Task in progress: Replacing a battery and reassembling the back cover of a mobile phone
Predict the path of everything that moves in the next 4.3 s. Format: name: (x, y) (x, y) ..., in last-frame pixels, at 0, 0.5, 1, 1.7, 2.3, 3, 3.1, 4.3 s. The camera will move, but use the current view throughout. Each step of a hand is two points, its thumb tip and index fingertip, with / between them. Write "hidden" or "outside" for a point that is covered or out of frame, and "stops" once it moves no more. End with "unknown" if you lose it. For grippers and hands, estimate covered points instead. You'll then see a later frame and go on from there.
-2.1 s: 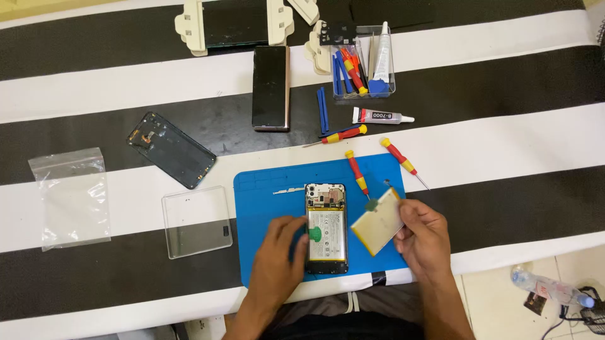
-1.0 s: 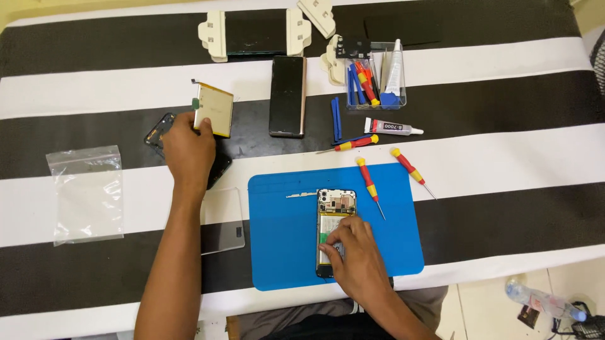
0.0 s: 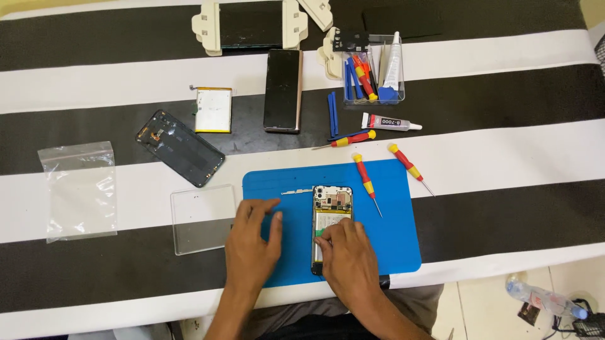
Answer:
silver battery with printed label: (331, 229) (328, 231) (355, 237) (359, 239) (334, 238) (356, 240) (356, 240) (330, 237)
green pull tab: (319, 233) (318, 235) hidden hidden (335, 238) (370, 240) (370, 240) (320, 236)
left hand: (278, 214)/(278, 199) (293, 227)/(295, 213) (315, 243)/(320, 230) (331, 254)/(337, 237) (324, 255)/(328, 231) (320, 253)/(327, 233) (321, 254)/(327, 234) (306, 251)/(312, 236)
right hand: (318, 238)/(323, 237) (325, 231)/(325, 232) (372, 231)/(369, 235) (376, 233)/(369, 228) (342, 239)/(339, 228) (375, 232)/(373, 233) (375, 233)/(373, 233) (333, 239)/(329, 233)

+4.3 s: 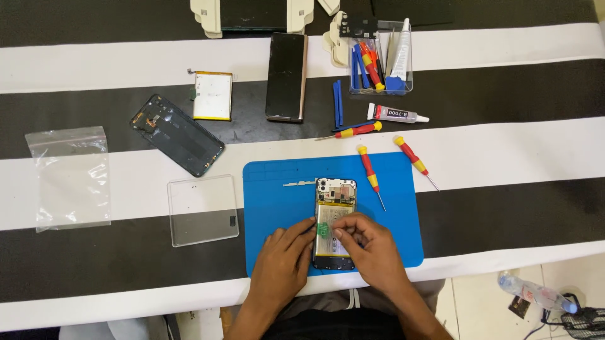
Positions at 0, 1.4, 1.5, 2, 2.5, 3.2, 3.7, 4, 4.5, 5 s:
silver battery with printed label: (335, 230) (338, 230) (337, 230) (338, 230) (342, 235) (350, 239) (348, 258) (343, 267) (348, 275) (346, 266)
green pull tab: (323, 229) (327, 229) (327, 229) (326, 228) (335, 236) hidden hidden hidden hidden (345, 252)
left hand: (309, 245)/(316, 229) (330, 238)/(327, 225) (330, 237)/(325, 229) (328, 238)/(322, 232) (335, 247)/(333, 243) (335, 245)/(329, 222) (333, 252)/(332, 236) (330, 254)/(333, 244) (336, 259)/(340, 245) (349, 280)/(346, 269)
right hand: (336, 233)/(333, 227) (356, 204)/(351, 191) (356, 204)/(356, 193) (356, 208)/(351, 194) (357, 235)/(355, 222) (355, 250)/(361, 229) (359, 255)/(359, 244) (353, 264)/(345, 247) (352, 244)/(345, 239) (367, 262)/(360, 263)

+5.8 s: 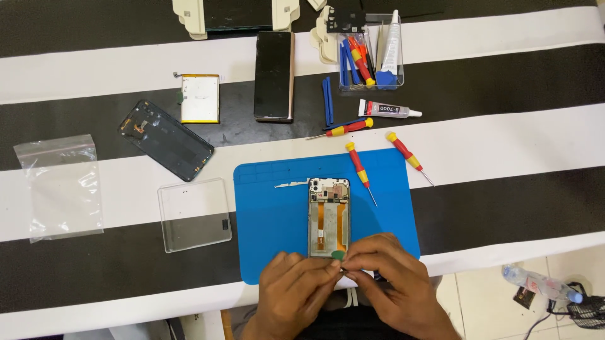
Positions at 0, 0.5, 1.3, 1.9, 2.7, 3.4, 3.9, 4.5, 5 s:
silver battery with printed label: (338, 272) (332, 276) (333, 273) (335, 256) (328, 266) (323, 271) stops
left hand: (340, 273)/(335, 268) (338, 272)/(336, 256) (331, 257)/(330, 250) (321, 237)/(313, 231) (322, 248)/(328, 244) (320, 251)/(324, 249) (324, 253)/(327, 253) (323, 255)/(328, 255) (325, 257)/(332, 256)
right hand: (347, 272)/(345, 264) (340, 270)/(340, 264) (336, 249)/(337, 251) (345, 257)/(345, 244) (355, 243)/(352, 233) (351, 244)/(345, 239) (350, 250)/(345, 242) (350, 251)/(345, 246) (353, 256)/(341, 250)

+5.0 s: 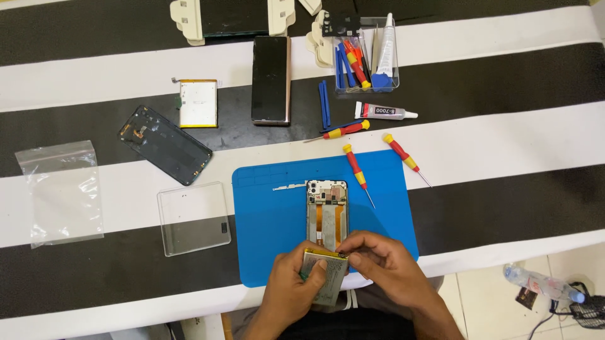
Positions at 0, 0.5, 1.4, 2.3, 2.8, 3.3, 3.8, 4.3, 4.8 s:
silver battery with printed label: (323, 277) (327, 264) (329, 237) (329, 231) stops
left hand: (324, 259)/(330, 258) (330, 246)/(329, 246) (336, 262)/(316, 225) (331, 254)/(320, 215) (332, 252)/(321, 214) (331, 252)/(323, 215) (332, 249)/(326, 211) (335, 235)/(329, 208) (334, 235)/(328, 208)
right hand: (351, 257)/(339, 252) (345, 239)/(342, 240) (346, 219)/(346, 209) (345, 210)/(346, 198) (343, 208)/(339, 195) (344, 211)/(337, 201) (345, 206)/(338, 199) (343, 213)/(339, 202) (350, 216)/(336, 200)

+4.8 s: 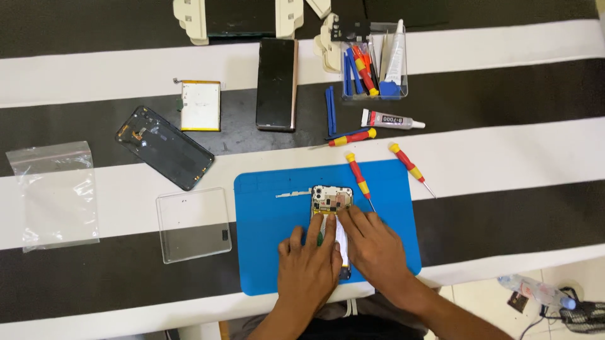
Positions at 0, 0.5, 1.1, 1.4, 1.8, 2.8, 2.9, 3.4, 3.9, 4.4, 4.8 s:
left hand: (337, 245)/(332, 218) (337, 246)/(331, 218) (336, 248)/(337, 211) (335, 247)/(336, 211) (332, 244)/(336, 210) (331, 245)/(337, 213) (331, 245)/(338, 212) (319, 243)/(314, 217) (315, 255)/(306, 223) (317, 252)/(311, 219) (319, 248)/(311, 215)
right hand: (353, 226)/(339, 210) (349, 228)/(338, 211) (377, 207)/(379, 195) (362, 220)/(362, 210) (352, 227)/(345, 211) (351, 228)/(347, 212) (350, 228)/(347, 211) (354, 231)/(353, 217) (336, 254)/(336, 238) (331, 263)/(331, 230) (326, 257)/(325, 222)

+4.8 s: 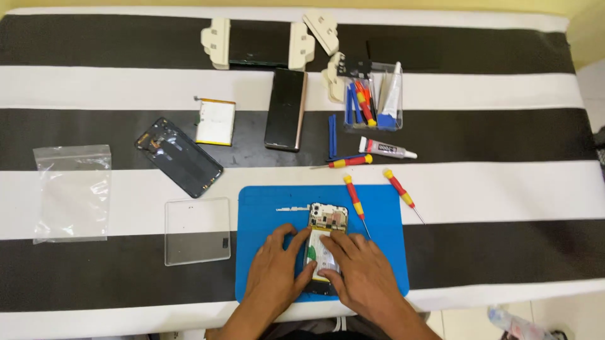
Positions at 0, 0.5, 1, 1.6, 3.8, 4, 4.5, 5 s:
green pull tab: (312, 253) (311, 253) (310, 252) (311, 253) (480, 206) hidden hidden hidden
left hand: (313, 261)/(309, 229) (311, 261)/(300, 232) (310, 269)/(303, 237) (312, 276)/(307, 243) (325, 270)/(329, 237) stops
right hand: (320, 270)/(321, 237) (321, 268)/(324, 241) (310, 257)/(314, 257) (311, 259)/(313, 258) (481, 221)/(489, 202) (454, 228)/(473, 205) (528, 285)/(540, 272) (431, 257)/(430, 240)

